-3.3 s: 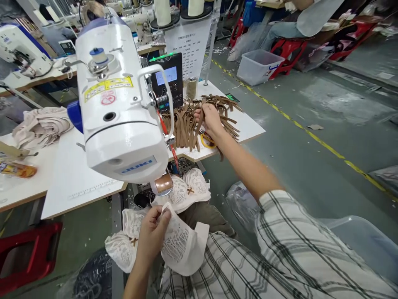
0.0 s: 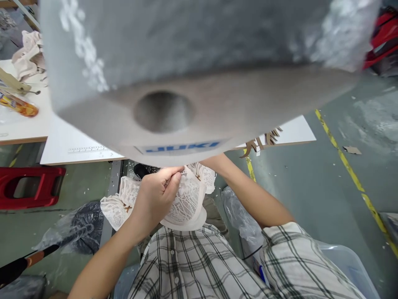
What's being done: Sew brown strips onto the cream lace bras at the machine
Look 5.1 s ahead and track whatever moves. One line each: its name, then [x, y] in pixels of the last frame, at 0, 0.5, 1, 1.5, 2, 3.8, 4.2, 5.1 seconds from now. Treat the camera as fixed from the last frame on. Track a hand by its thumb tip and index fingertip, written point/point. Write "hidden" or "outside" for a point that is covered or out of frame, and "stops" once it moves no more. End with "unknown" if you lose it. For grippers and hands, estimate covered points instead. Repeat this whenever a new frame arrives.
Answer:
cream lace bra with brown bow: [185, 201] [186, 201] [185, 198] [182, 197] [179, 193] [191, 186] [188, 183] [177, 186]
left hand: [178, 175]/[184, 168] [178, 174]/[182, 168] [176, 176]/[182, 170] [170, 178]/[176, 171] [163, 178]/[169, 172] [188, 184]/[184, 164] [185, 185]/[183, 167] [167, 176]/[162, 166]

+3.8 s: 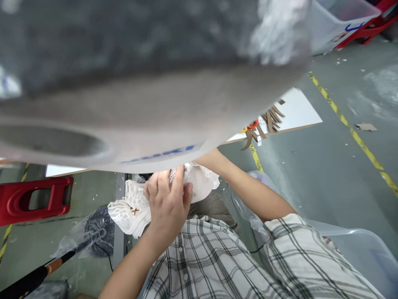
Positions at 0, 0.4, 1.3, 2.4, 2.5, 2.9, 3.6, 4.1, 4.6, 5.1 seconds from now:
cream lace bra with brown bow: [194, 184] [192, 181] [181, 186] [210, 212] [207, 228] [205, 229] [203, 170] [186, 178] [198, 171] [198, 171]
cream lace bra with brown bow: [131, 209] [131, 209] [131, 209] [131, 209] [131, 209] [131, 209] [131, 209] [133, 216] [140, 243] [254, 237]
brown fabric strip: hidden hidden hidden [190, 172] [189, 184] hidden hidden hidden hidden hidden
left hand: [188, 184]/[182, 164] [185, 185]/[181, 167] [166, 178]/[160, 168] [188, 202]/[194, 198] [183, 211]/[189, 220] [167, 221]/[161, 197] [151, 183]/[156, 173] [126, 212]/[124, 211] [153, 231]/[150, 242] [191, 184]/[192, 187]

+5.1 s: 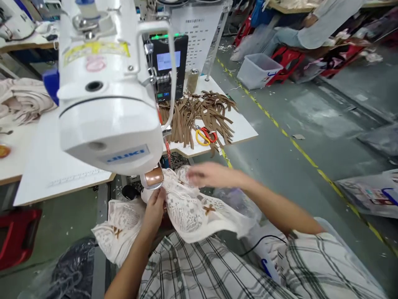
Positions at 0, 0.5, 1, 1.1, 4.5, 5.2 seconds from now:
cream lace bra with brown bow: [202, 213] [183, 213] [180, 212] [175, 213] [162, 192] [164, 190]
brown fabric strip: hidden hidden [184, 185] [180, 204] hidden hidden
left hand: [167, 189]/[170, 193] [162, 197]/[166, 197] [167, 202]/[169, 191] [174, 205]/[175, 196] [151, 181]/[155, 176] [146, 185]/[151, 180]
right hand: [189, 178]/[194, 178] [182, 111]/[182, 115] [183, 148]/[183, 154] [182, 162]/[179, 169] [155, 155]/[159, 157] [154, 156]/[154, 156]

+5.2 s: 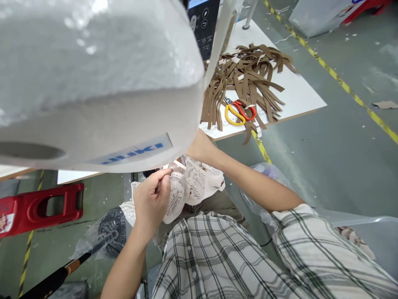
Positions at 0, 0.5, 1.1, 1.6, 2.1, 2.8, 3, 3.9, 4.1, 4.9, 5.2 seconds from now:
cream lace bra with brown bow: [187, 186] [187, 187] [184, 185] [182, 185] [185, 183] [191, 182] [191, 183] [187, 185] [183, 190] [182, 232] [185, 240]
brown fabric strip: hidden hidden hidden hidden hidden [182, 152] [182, 153] [183, 156] [198, 164] [186, 179] hidden
left hand: [165, 177]/[170, 171] [161, 178]/[164, 172] [164, 174]/[168, 168] [162, 172]/[167, 169] [163, 172]/[167, 168] [163, 171]/[166, 166] [163, 171]/[166, 166] [160, 172]/[163, 167] [170, 182]/[163, 178] [156, 213]/[170, 206] [148, 215]/[159, 197]

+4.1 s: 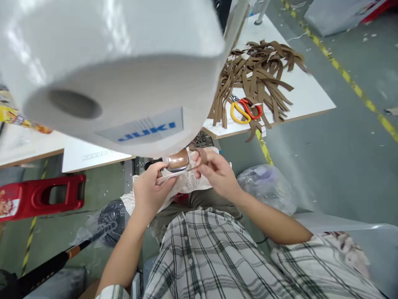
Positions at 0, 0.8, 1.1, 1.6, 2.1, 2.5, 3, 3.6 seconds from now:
cream lace bra with brown bow: [185, 181] [181, 222] [184, 229] [175, 213] [193, 215] [205, 210] [200, 214] [194, 219]
brown fabric strip: [201, 156] [188, 173] hidden hidden hidden hidden hidden hidden
brown fabric strip: hidden hidden hidden hidden hidden hidden [217, 130] [205, 174]
left hand: [172, 173]/[166, 169] [158, 200]/[172, 196] [151, 203]/[161, 187] [143, 202]/[149, 184] [178, 190]/[177, 184] [197, 188]/[195, 196] [185, 189]/[183, 201] [193, 196]/[184, 207]
right hand: [197, 169]/[194, 168] [192, 193]/[190, 178] [190, 205]/[188, 200] [200, 189]/[203, 193] [191, 205]/[194, 210] [212, 81]/[217, 83] [218, 109]/[218, 116] [213, 148]/[210, 150]

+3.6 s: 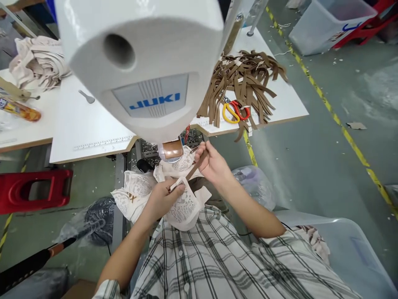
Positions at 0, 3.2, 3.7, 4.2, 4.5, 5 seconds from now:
cream lace bra with brown bow: [185, 205] [179, 174] [179, 175] [178, 173] [179, 171] [182, 172]
left hand: [185, 184]/[176, 195] [170, 152]/[174, 149] [166, 154]/[172, 151] [162, 155]/[167, 151] [158, 157]/[161, 151] [162, 159]/[166, 154]

